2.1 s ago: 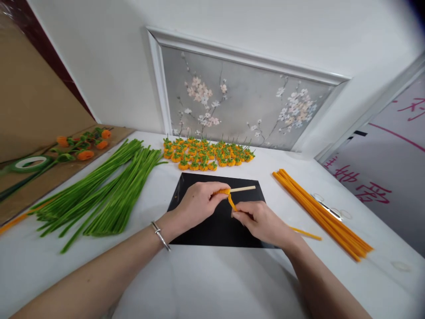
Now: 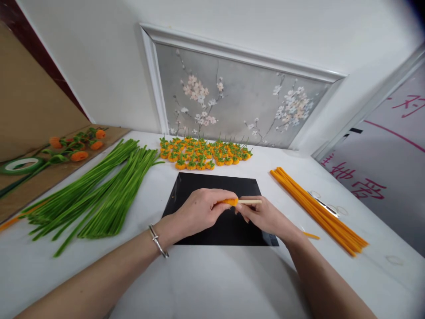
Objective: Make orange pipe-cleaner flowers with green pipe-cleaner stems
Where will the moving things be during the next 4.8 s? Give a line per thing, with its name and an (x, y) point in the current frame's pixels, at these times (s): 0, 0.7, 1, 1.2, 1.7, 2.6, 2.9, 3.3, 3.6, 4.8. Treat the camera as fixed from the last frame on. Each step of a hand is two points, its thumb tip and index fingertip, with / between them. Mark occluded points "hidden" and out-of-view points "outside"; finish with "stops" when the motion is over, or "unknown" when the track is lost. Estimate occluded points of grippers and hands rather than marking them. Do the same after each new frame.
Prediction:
orange pipe cleaner: (232, 202) (232, 198) (232, 200) (232, 198) (234, 199) (234, 207) (234, 207) (233, 205) (233, 201) (248, 203)
thin wooden stick: (244, 202) (240, 192) (238, 190) (238, 192) hidden hidden hidden hidden hidden hidden
left hand: (228, 202)/(240, 205) (227, 197)/(236, 194) (227, 195)/(234, 193) (227, 196)/(235, 192) (228, 200)/(237, 198) (236, 203)/(234, 209) (235, 206)/(234, 210) (231, 208)/(235, 214) (230, 202)/(233, 210) (229, 205)/(235, 207)
right hand: (236, 204)/(239, 216) (236, 207)/(246, 221) (237, 209)/(247, 222) (240, 206)/(238, 213) (245, 195)/(239, 197) (243, 204)/(234, 208) (242, 204)/(235, 208) (241, 201)/(236, 207) (245, 200)/(233, 197) (237, 201)/(238, 203)

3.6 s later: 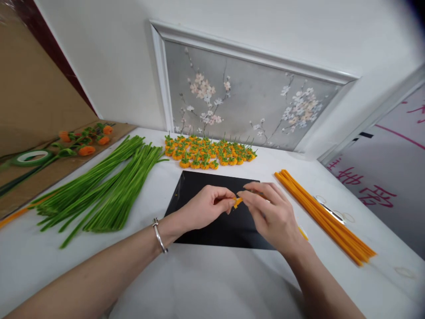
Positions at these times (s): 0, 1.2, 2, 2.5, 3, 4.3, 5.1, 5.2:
orange pipe cleaner: (238, 202) (252, 204) (238, 193) (236, 203) (244, 216) (239, 206) (238, 205) (236, 206)
thin wooden stick: hidden hidden (237, 184) (238, 200) (251, 221) (247, 208) (244, 198) (240, 196)
left hand: (235, 202)/(237, 211) (233, 205)/(239, 208) (230, 193)/(233, 191) (228, 201)/(233, 204) (239, 215)/(239, 219) (234, 207)/(240, 204) (230, 199)/(240, 196) (228, 198)/(237, 195)
right hand: (250, 202)/(238, 198) (242, 202)/(242, 204) (252, 200)/(249, 196) (248, 202)/(243, 203) (250, 201)/(247, 206) (252, 201)/(246, 203) (242, 218)/(252, 233) (242, 221)/(253, 235)

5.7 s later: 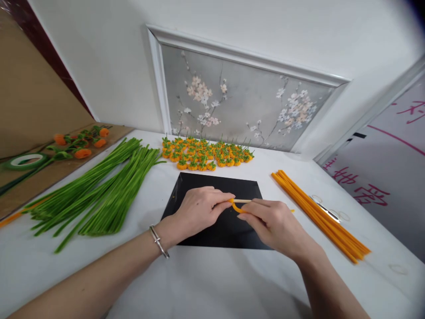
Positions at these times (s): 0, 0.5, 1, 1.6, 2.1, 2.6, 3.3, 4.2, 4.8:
thin wooden stick: (239, 201) (246, 213) (245, 207) (235, 195) (246, 212) (246, 208) (237, 203) (240, 196) (236, 201)
left hand: (229, 203)/(235, 198) (235, 214)/(237, 216) (233, 208)/(242, 201) (225, 199)/(231, 196) (233, 212)/(237, 213) (235, 210)/(240, 208) (230, 203)/(235, 201) (228, 200)/(238, 191) (231, 203)/(234, 200)
right hand: (244, 213)/(243, 220) (248, 199)/(248, 204) (243, 212)/(254, 224) (244, 209)/(241, 216) (250, 199)/(245, 201) (245, 207)/(247, 218) (246, 208)/(240, 212) (241, 213)/(241, 220) (246, 205)/(238, 206)

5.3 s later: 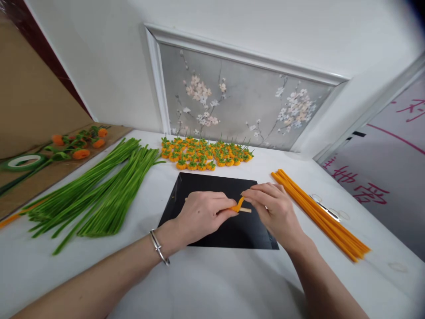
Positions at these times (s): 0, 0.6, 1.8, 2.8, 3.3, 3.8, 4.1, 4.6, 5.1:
orange pipe cleaner: (238, 206) (234, 201) (237, 209) (236, 202) (235, 205) (239, 210) (235, 208) (233, 194) (232, 193)
thin wooden stick: (243, 209) (240, 199) (244, 212) (236, 198) (237, 203) (244, 213) (245, 211) (238, 194) (235, 188)
left hand: (236, 211)/(234, 212) (231, 201)/(238, 197) (234, 211)/(238, 213) (230, 199)/(237, 197) (232, 204)/(235, 202) (238, 214)/(234, 213) (237, 211)/(239, 202) (230, 197)/(236, 191) (228, 192)/(234, 184)
right hand: (248, 197)/(242, 197) (241, 211)/(240, 219) (247, 200)/(244, 205) (243, 211)/(241, 216) (243, 207)/(240, 211) (245, 199)/(246, 205) (246, 199)/(252, 215) (244, 204)/(237, 200) (248, 201)/(238, 202)

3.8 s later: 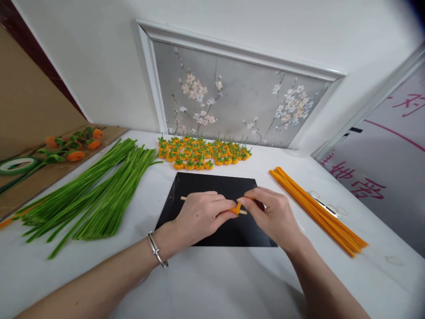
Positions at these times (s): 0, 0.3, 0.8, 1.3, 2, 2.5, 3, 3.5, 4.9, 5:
orange pipe cleaner: (236, 209) (233, 207) (230, 194) (229, 192) (235, 203) (234, 203) (232, 197) (233, 202) (227, 201) (230, 199)
thin wooden stick: (242, 212) (242, 210) (235, 193) (232, 188) (178, 197) (241, 203) (236, 194) (178, 203) (237, 195) (241, 195)
left hand: (236, 213)/(232, 212) (235, 210)/(237, 201) (228, 196)/(233, 191) (225, 192)/(231, 183) (235, 205)/(235, 201) (233, 204)/(239, 201) (228, 198)/(236, 192) (230, 202)/(237, 197) (234, 204)/(236, 205) (236, 203)/(240, 204)
right hand: (243, 198)/(244, 204) (243, 198)/(250, 213) (242, 203)/(235, 199) (246, 200)/(236, 201) (246, 197)/(240, 201) (241, 201)/(241, 214) (238, 205)/(236, 216) (242, 200)/(244, 205) stops

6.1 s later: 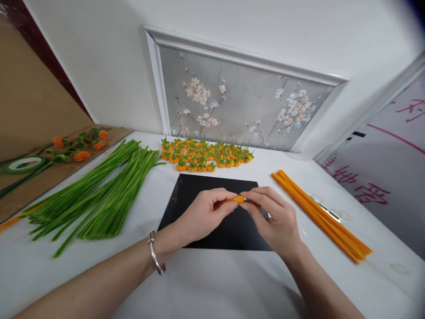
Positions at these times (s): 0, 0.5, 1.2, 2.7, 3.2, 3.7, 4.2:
orange pipe cleaner: (238, 199) (235, 206) (233, 202) (229, 205) (230, 210) (232, 205) (229, 199)
thin wooden stick: (210, 201) (183, 206) hidden hidden hidden (241, 206) (239, 198)
left hand: (236, 203)/(244, 206) (232, 205)/(233, 211) (230, 207)/(226, 207) (227, 208)/(229, 211) (238, 221)/(240, 203) (239, 214)/(240, 207) (230, 201)/(229, 202)
right hand: (248, 202)/(241, 199) (244, 205)/(237, 208) (248, 201)/(244, 200) (242, 208)/(239, 207) (240, 209)/(235, 209) (244, 204)/(242, 211) (249, 197)/(245, 204)

